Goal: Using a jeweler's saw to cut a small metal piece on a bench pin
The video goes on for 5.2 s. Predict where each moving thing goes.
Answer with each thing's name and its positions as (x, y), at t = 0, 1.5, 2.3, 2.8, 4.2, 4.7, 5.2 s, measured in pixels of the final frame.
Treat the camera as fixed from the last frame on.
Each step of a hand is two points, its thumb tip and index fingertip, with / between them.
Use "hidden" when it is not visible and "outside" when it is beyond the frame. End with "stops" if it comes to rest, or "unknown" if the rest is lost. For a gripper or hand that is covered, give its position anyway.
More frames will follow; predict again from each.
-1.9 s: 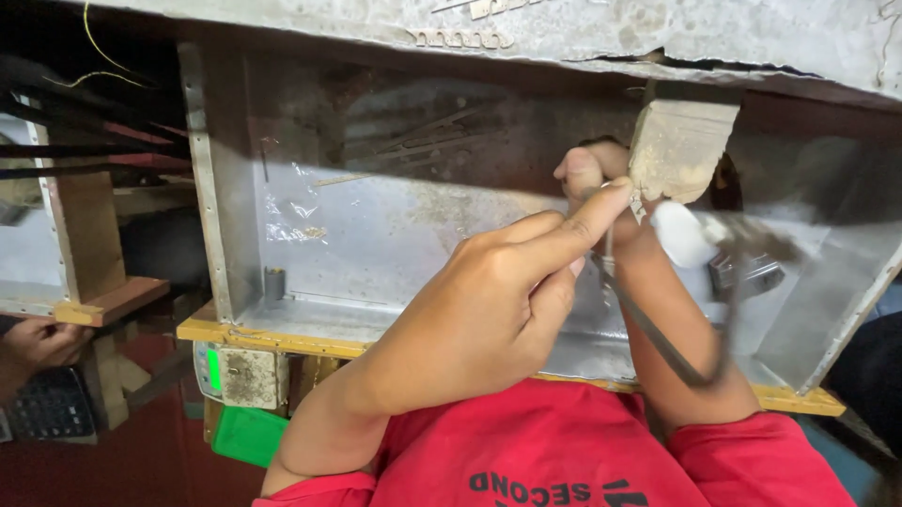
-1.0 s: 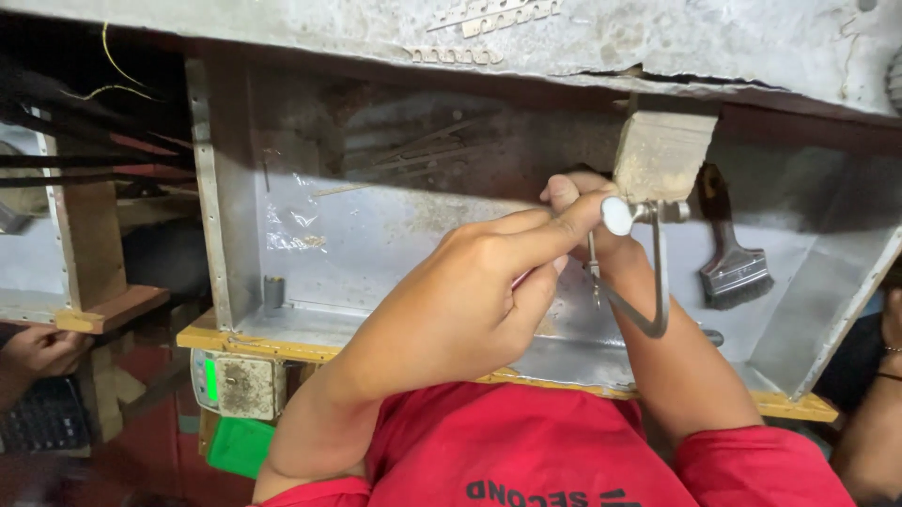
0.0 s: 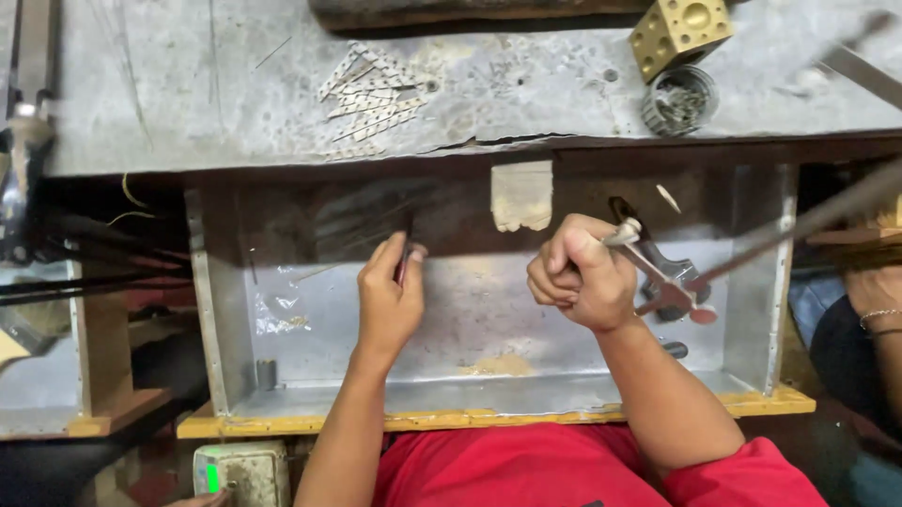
jeweler's saw: (705, 275) (585, 271) (581, 274) (570, 279) (562, 279) (567, 284) (591, 292)
left hand: (413, 253)/(412, 230) (465, 300)/(481, 240) (460, 292)/(479, 233) (467, 295)/(482, 231) (463, 294)/(482, 237) (462, 295)/(481, 234) (461, 297)/(480, 229)
right hand: (567, 228)/(553, 268) (490, 246)/(518, 265) (479, 243)/(520, 259) (467, 238)/(512, 266) (488, 235)/(493, 252) (488, 235)/(491, 249) (490, 226)/(492, 242)

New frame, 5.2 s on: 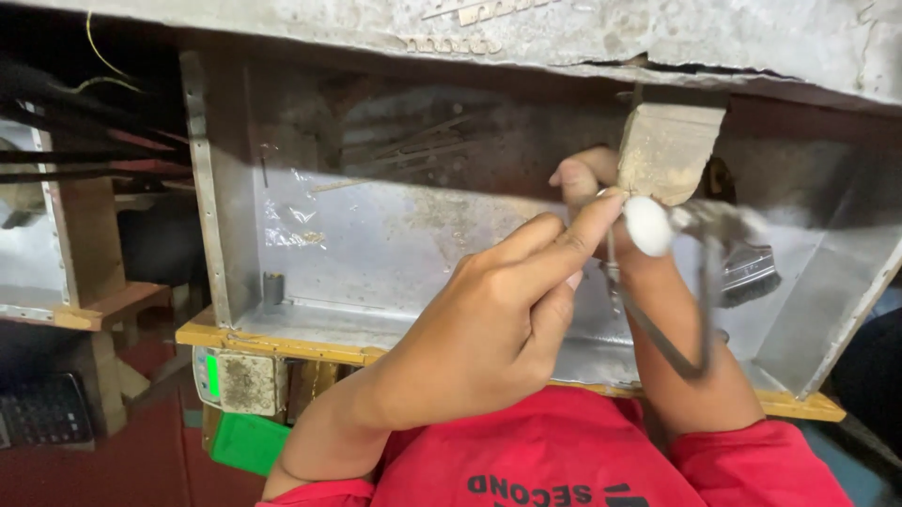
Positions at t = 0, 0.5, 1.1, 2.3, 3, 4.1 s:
jeweler's saw: (672, 275) (637, 252) (649, 261) (640, 241) (682, 262) (639, 222)
right hand: (567, 170)/(560, 189) (553, 182)/(551, 203) (560, 174)/(551, 189) (559, 178)/(554, 196) (568, 170)/(559, 187) (562, 169)/(562, 195)

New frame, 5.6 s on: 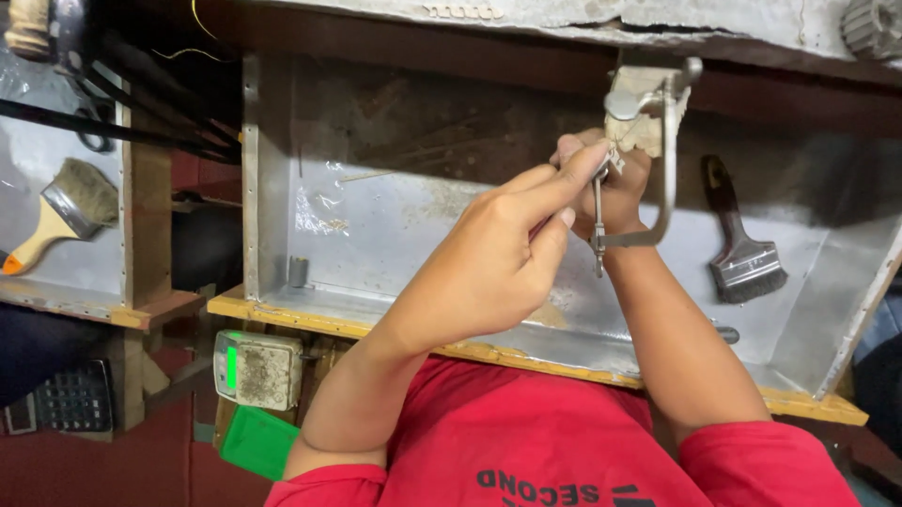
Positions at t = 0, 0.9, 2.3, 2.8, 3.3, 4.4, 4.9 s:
jeweler's saw: (645, 166) (727, 255) (685, 276) (685, 258) (702, 258) (713, 252) (711, 250)
small metal piece: (615, 159) (478, 240) hidden hidden (566, 187) (574, 191) (564, 195)
red-handled pliers: hidden hidden (505, 170) (514, 149) (505, 147) (515, 155) (505, 151)
left hand: (554, 223)/(607, 150) (449, 276)/(474, 235) (539, 180)/(543, 182) (556, 179)/(562, 167) (555, 186)/(556, 174) (567, 197)/(564, 174) (569, 203)/(559, 172)
right hand: (564, 144)/(562, 171) (629, 152)/(603, 181) (594, 171)/(592, 198) (577, 180)/(577, 200) (585, 187)/(576, 190) (590, 181)/(582, 184) (583, 187)/(567, 189)

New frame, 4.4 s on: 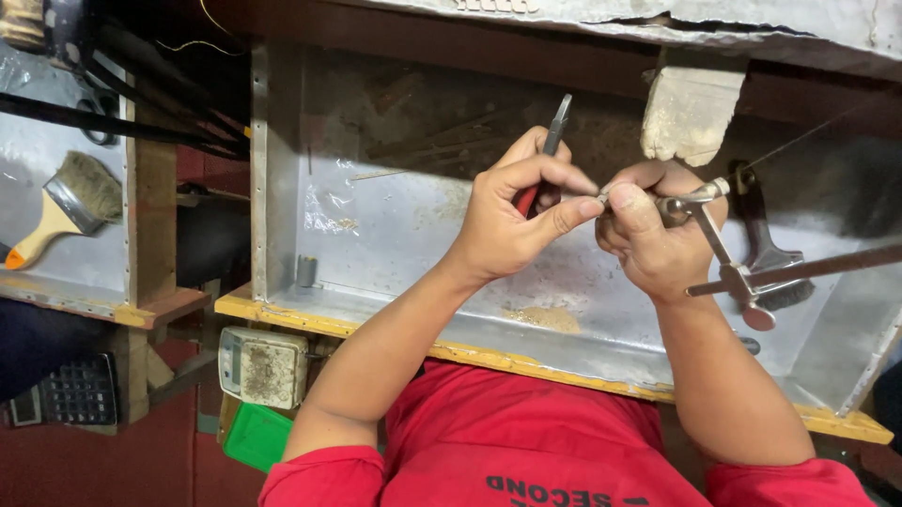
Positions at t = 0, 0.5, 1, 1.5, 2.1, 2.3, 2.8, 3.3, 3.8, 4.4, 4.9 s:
jeweler's saw: (754, 268) (752, 266) (756, 263) (785, 269) (780, 266) (787, 264) (758, 268) (721, 260) (732, 273) (746, 326) (770, 322)
small metal piece: (603, 197) (593, 201) (600, 205) (628, 205) (633, 202) (637, 190) (653, 156) (645, 140) stops
red-handled pliers: (543, 159) (532, 154) (539, 157) (566, 256) (560, 263) (555, 263) hidden hidden hidden hidden hidden
left hand: (599, 206)/(596, 181) (600, 212)/(590, 178) (608, 224)/(594, 181) (559, 261)/(619, 195) (560, 260)/(625, 189) (556, 262)/(634, 183) (602, 231)/(637, 149) (598, 220)/(632, 137) (601, 218)/(634, 139) (605, 212)/(639, 133) (600, 215)/(633, 131)
right hand: (619, 185)/(609, 189) (612, 192)/(594, 194) (620, 187)/(605, 191) (648, 183)/(636, 207) (650, 180)/(637, 204) (655, 176)/(649, 218) (642, 187)/(636, 194) (612, 164)/(620, 202) (645, 154)/(607, 200) (646, 196)/(636, 189) (646, 195)/(652, 197)

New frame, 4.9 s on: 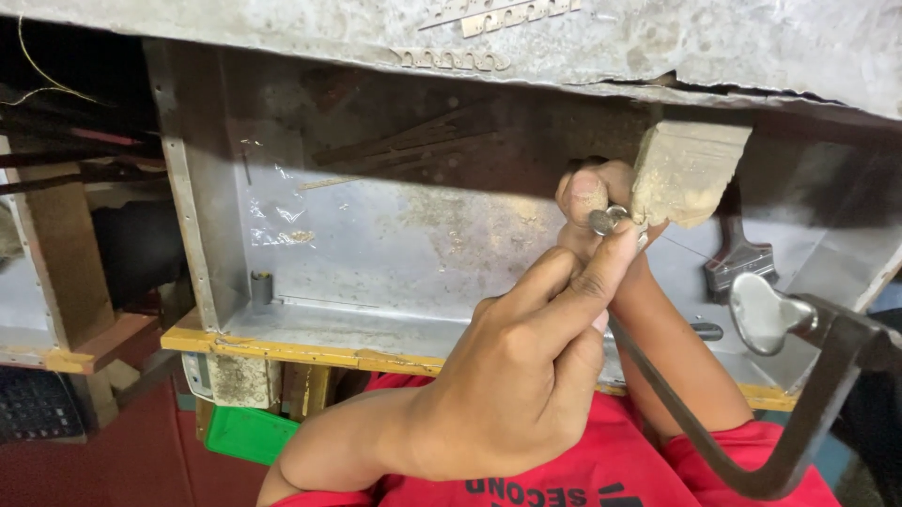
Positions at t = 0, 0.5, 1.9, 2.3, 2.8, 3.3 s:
jeweler's saw: (747, 373) (734, 348) (740, 355) (734, 356) (711, 332) (733, 346)
right hand: (628, 231)/(633, 218) (638, 231)/(617, 216) (632, 202)/(604, 216) (628, 191)/(602, 221) (559, 212)/(593, 203) (623, 211)/(619, 198)

